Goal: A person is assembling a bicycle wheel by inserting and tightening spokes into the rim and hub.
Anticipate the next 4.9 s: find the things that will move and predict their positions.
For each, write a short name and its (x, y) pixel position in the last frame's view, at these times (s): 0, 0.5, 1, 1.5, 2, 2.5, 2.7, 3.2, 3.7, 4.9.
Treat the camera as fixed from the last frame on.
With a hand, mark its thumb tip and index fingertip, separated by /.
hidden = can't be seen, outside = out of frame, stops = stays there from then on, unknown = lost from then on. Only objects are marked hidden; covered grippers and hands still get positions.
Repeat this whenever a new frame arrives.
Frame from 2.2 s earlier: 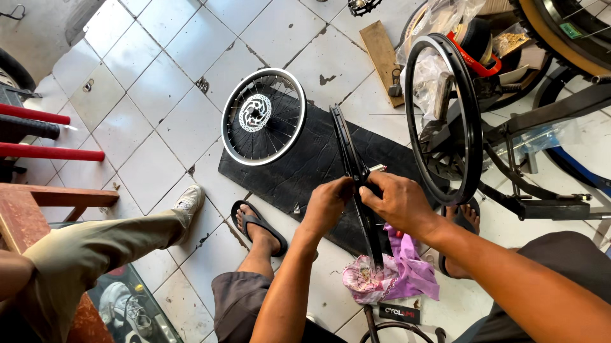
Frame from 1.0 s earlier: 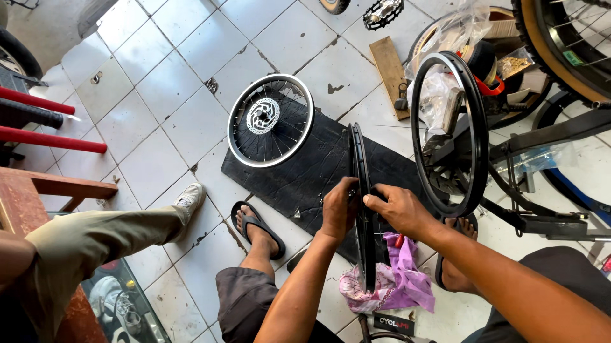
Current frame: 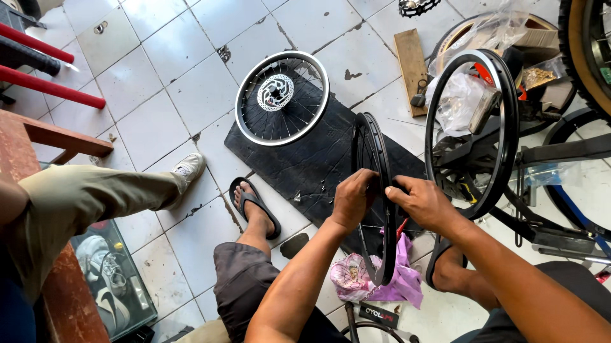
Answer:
right hand: (386, 188)/(396, 204) (382, 188)/(394, 204) (385, 186)/(395, 200) (383, 186)/(393, 200) (388, 184)/(397, 199) (384, 186)/(390, 198) (387, 184)/(391, 196) (386, 181)/(383, 202) (394, 181)/(394, 205) (392, 182)/(392, 204)

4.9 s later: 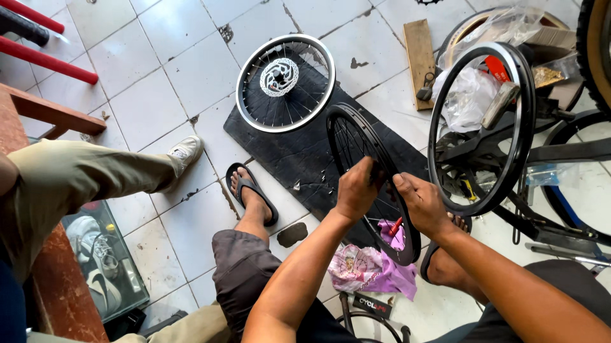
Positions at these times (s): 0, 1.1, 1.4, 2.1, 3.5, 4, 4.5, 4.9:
black spoked bicycle wheel: (373, 184) (376, 183) (377, 182) (372, 186) (381, 198) (378, 201) (373, 177) (373, 179)
left hand: (383, 172)/(376, 171) (387, 172)/(381, 172) (393, 180)/(382, 182) (363, 153)/(362, 140) (385, 173)/(387, 169) (382, 176)/(381, 172) (387, 175)/(390, 172) (382, 180)/(381, 179)
right hand: (398, 176)/(397, 198) (401, 173)/(400, 198) (402, 173)/(398, 196) (393, 180)/(390, 193) (397, 174)/(389, 186) (386, 175)/(386, 194) (395, 181)/(391, 196) (387, 191)/(393, 205)

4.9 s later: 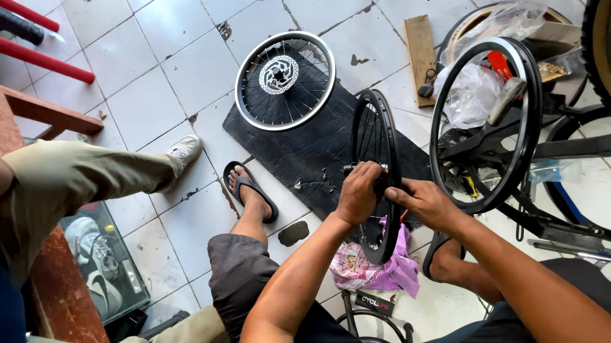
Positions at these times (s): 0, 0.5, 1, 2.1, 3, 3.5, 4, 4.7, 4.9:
black spoked bicycle wheel: (376, 176) (378, 177) (382, 176) (386, 177) (398, 185) (399, 191) (405, 201) (395, 196) (394, 191)
left hand: (386, 177)/(384, 176) (387, 173)/(387, 171) (390, 174)/(394, 167) (383, 176)/(387, 175) (373, 180)/(376, 176) (371, 172)/(373, 157) (388, 178)/(396, 167) (396, 181)/(394, 175) (397, 178)/(401, 164)
right hand: (391, 189)/(396, 202) (394, 184)/(397, 199) (394, 181)/(399, 197) (388, 181)/(396, 198) (398, 189)/(394, 189) (413, 182)/(408, 195) (411, 181)/(401, 186) (402, 184)/(420, 199) (403, 180)/(419, 197)

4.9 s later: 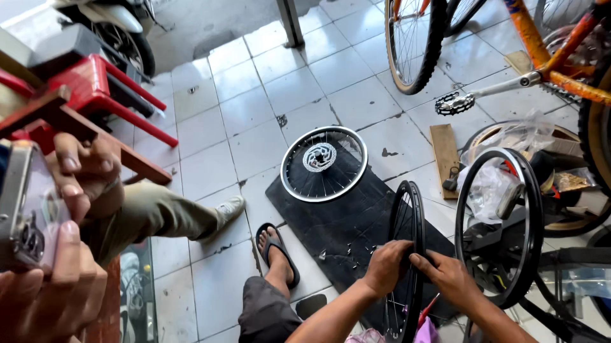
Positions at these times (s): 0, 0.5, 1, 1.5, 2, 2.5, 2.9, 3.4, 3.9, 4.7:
black spoked bicycle wheel: (406, 267) (403, 262) (403, 260) (403, 261) (401, 260) (393, 265) (396, 262) (397, 247) (390, 245) (395, 243)
left hand: (409, 255)/(413, 243) (407, 256)/(406, 251) (408, 257)/(410, 251) (410, 261)/(414, 255) (403, 258)/(408, 252) (378, 240)/(369, 228) (385, 236)/(378, 225) (384, 225)/(379, 215) (374, 228)/(370, 218) (381, 223)/(377, 213)
right hand: (413, 256)/(429, 275) (408, 260)/(416, 272) (411, 260)/(418, 277) (421, 266)/(427, 280) (410, 261)/(415, 275) (389, 276)/(385, 278) (374, 259)/(370, 259) (371, 242)/(368, 236) (360, 243)/(356, 241) (368, 242)/(365, 238)

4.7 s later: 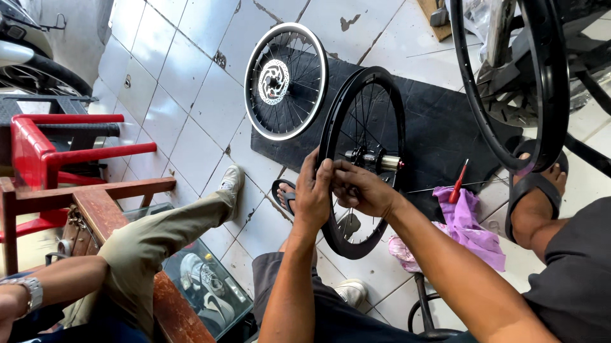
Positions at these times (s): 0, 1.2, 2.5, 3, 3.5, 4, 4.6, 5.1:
left hand: (327, 156)/(325, 139) (329, 161)/(327, 142) (331, 162)/(328, 143) (329, 159)/(326, 142) (331, 158)/(326, 138) (330, 158)/(323, 140) (325, 154)/(319, 136) (348, 168)/(340, 157)
right hand: (336, 172)/(331, 169) (337, 176)/(329, 173) (337, 172)/(330, 173) (337, 173)/(332, 172) (338, 169)/(338, 174) (340, 172)/(338, 166) (338, 181)/(340, 185) (360, 155)/(355, 150)

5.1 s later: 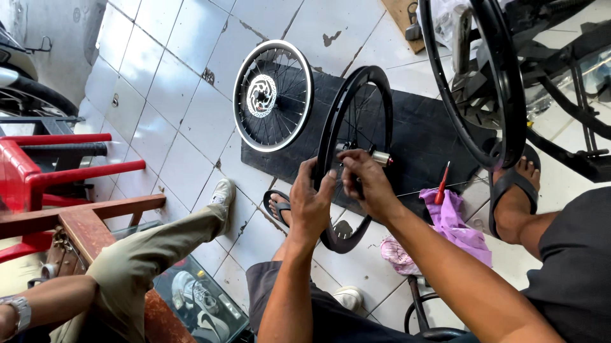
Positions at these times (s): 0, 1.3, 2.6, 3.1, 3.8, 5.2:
black spoked bicycle wheel: (354, 158) (349, 152) (353, 148) (358, 148) (359, 147) (354, 145)
left hand: (334, 171)/(326, 162) (318, 164)/(315, 159) (318, 165)/(318, 158) (326, 169)/(324, 157) stops
right hand: (345, 159)/(340, 155) (323, 169)/(320, 173) (327, 170)/(321, 163) (325, 166)/(317, 170) (325, 170)/(319, 174) (326, 171)/(323, 171)

